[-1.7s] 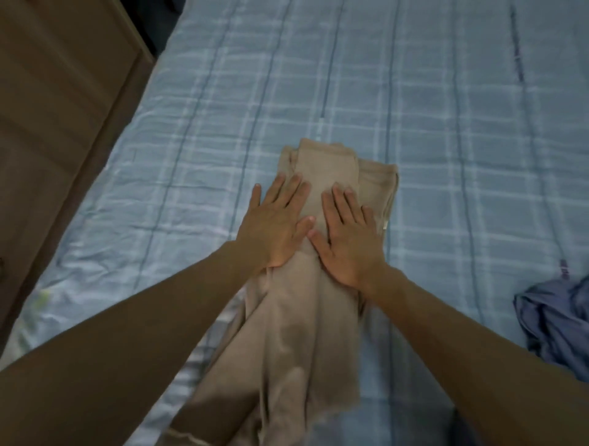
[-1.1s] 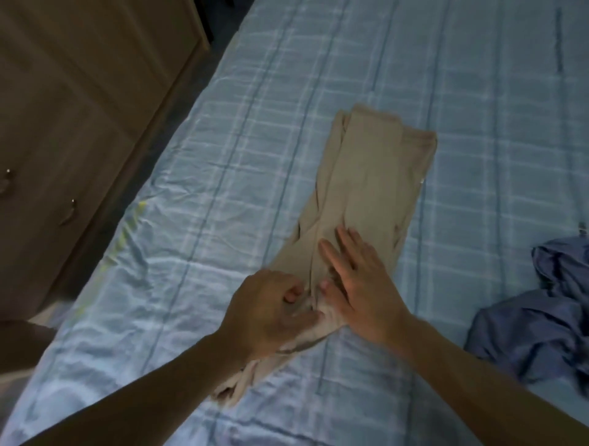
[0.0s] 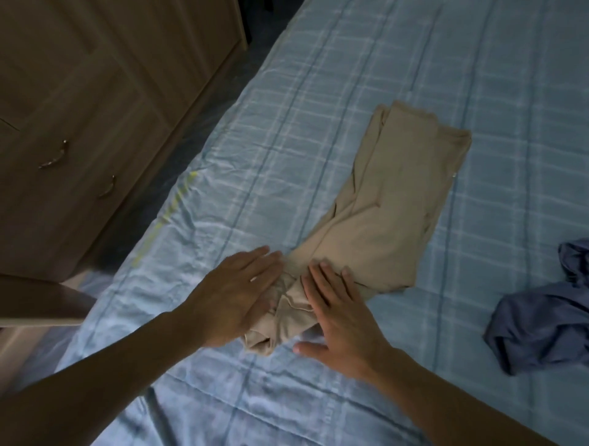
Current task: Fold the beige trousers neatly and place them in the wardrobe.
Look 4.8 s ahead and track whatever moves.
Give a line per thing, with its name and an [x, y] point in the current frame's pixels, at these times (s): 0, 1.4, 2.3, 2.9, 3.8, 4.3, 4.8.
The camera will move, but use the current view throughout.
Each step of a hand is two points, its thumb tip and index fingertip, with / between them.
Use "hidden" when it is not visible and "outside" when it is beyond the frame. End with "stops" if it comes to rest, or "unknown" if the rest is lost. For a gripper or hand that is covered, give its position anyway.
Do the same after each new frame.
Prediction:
beige trousers: [373, 225] [451, 223] [442, 201] [415, 210] [406, 206] [406, 206] [413, 230]
left hand: [275, 301]/[282, 263] [481, 262]/[502, 249] [454, 120]/[444, 123] [404, 147]/[398, 119] [410, 184]/[412, 157] [367, 271]/[395, 231] [381, 293]/[407, 272]
right hand: [296, 344]/[306, 278] [488, 295]/[493, 299] [480, 165]/[486, 156] [452, 171]/[453, 153] [402, 213]/[416, 179] [425, 278]/[430, 232] [448, 302]/[430, 273]

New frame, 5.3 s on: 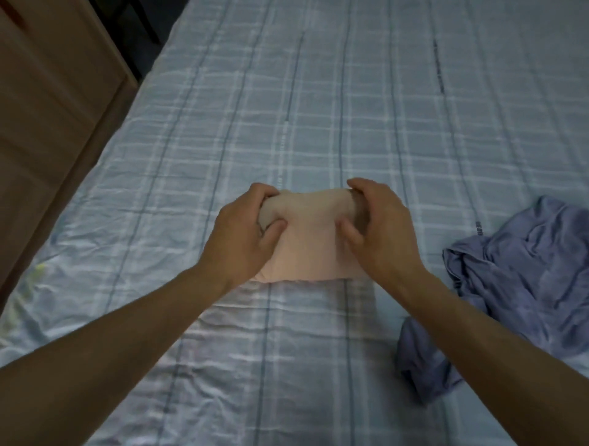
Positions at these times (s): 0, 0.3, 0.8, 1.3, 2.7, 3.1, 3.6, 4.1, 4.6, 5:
beige trousers: [310, 237] [292, 225] [294, 230] [294, 230] hidden hidden hidden hidden hidden hidden
left hand: [285, 221]/[280, 198] [268, 201]/[257, 181] [299, 241]/[291, 204] [270, 279]/[281, 222] unknown
right hand: [341, 219]/[351, 183] [301, 238]/[307, 203] [304, 255]/[312, 216] [333, 246]/[314, 218] unknown

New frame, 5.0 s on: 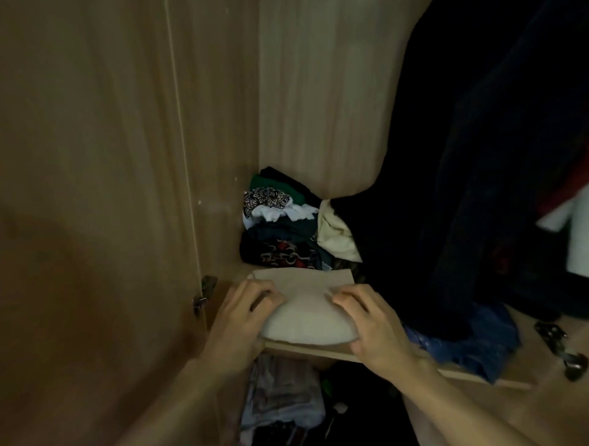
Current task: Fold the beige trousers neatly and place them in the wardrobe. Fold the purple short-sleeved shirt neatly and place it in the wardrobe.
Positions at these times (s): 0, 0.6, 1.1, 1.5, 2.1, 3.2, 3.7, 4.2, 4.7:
beige trousers: [306, 305] [290, 281] [280, 300] [272, 290] [266, 279] [279, 297] [279, 297] [279, 297] hidden
left hand: [253, 327]/[279, 297] [260, 291]/[274, 276] [269, 328]/[268, 306] [261, 315]/[265, 295] [255, 297]/[255, 279] [353, 333]/[349, 309] outside/[462, 423] outside unknown
right hand: [355, 335]/[334, 299] [323, 298]/[307, 283] [294, 326]/[291, 300] [282, 313]/[279, 289] [270, 298]/[274, 282] [404, 350]/[415, 313] outside outside unknown

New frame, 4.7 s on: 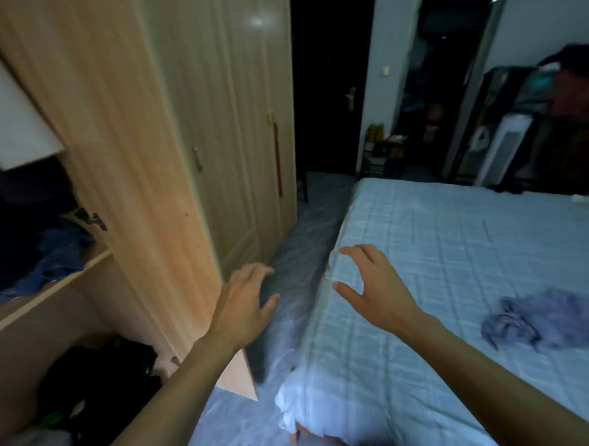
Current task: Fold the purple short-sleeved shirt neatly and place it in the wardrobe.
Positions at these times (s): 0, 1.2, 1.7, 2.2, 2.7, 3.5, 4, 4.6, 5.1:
purple short-sleeved shirt: [543, 320] [543, 320] [543, 320] [543, 320] [543, 320] [564, 327] [579, 298] outside outside
left hand: [276, 295]/[272, 272] outside outside outside [558, 298]/[545, 288] [549, 302]/[546, 300] [574, 264]/[572, 263] outside outside
right hand: [333, 282]/[341, 249] outside outside outside [574, 295]/[572, 287] [549, 302]/[554, 306] [577, 263]/[581, 266] outside outside

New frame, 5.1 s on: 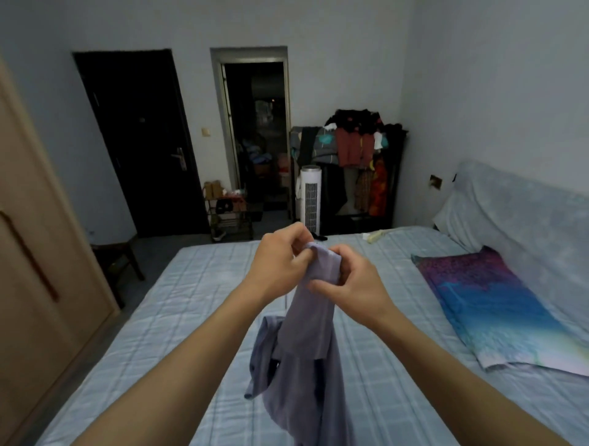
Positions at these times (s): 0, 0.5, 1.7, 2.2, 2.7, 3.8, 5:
purple short-sleeved shirt: [304, 359] [310, 347] [320, 358] [274, 364] [280, 385] [339, 415] [348, 389]
left hand: [311, 248]/[310, 250] [287, 229]/[283, 235] [298, 319]/[290, 328] [275, 257]/[273, 267] [265, 233]/[269, 243] [352, 292]/[341, 277] [354, 283]/[347, 272]
right hand: [311, 282]/[319, 266] [334, 237]/[336, 239] [345, 186]/[335, 188] [364, 260]/[356, 255] [293, 318]/[300, 300] [323, 260]/[326, 263] [353, 269]/[352, 264]

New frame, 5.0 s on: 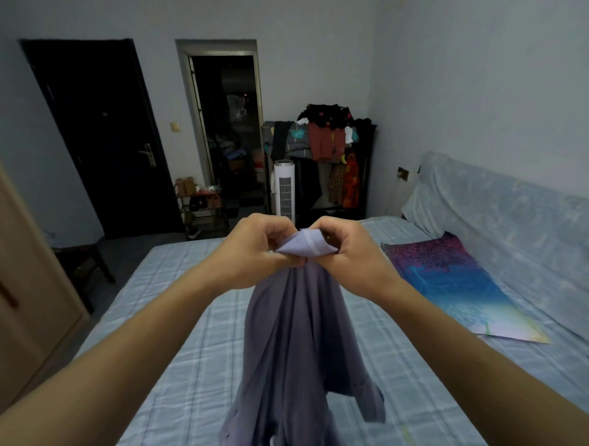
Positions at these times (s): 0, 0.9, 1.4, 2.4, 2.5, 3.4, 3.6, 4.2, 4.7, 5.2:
purple short-sleeved shirt: [296, 349] [289, 337] [280, 352] [254, 345] [249, 341] [232, 327] [232, 322] [235, 326] [240, 318] [257, 322]
left hand: [305, 260]/[299, 251] [247, 253]/[243, 246] [225, 275]/[247, 250] [145, 236]/[145, 238] [142, 224]/[142, 226] [95, 205]/[90, 204] [106, 193]/[103, 191] [125, 219]/[121, 217] [110, 220]/[111, 212] [124, 228]/[128, 230]
right hand: [306, 249]/[304, 244] [344, 243]/[342, 252] [349, 235]/[346, 247] [357, 288]/[371, 289] [361, 297]/[375, 295] [334, 279]/[345, 292] [348, 303]/[358, 298] [355, 244]/[355, 257] [346, 240]/[357, 242] [353, 215]/[357, 209]

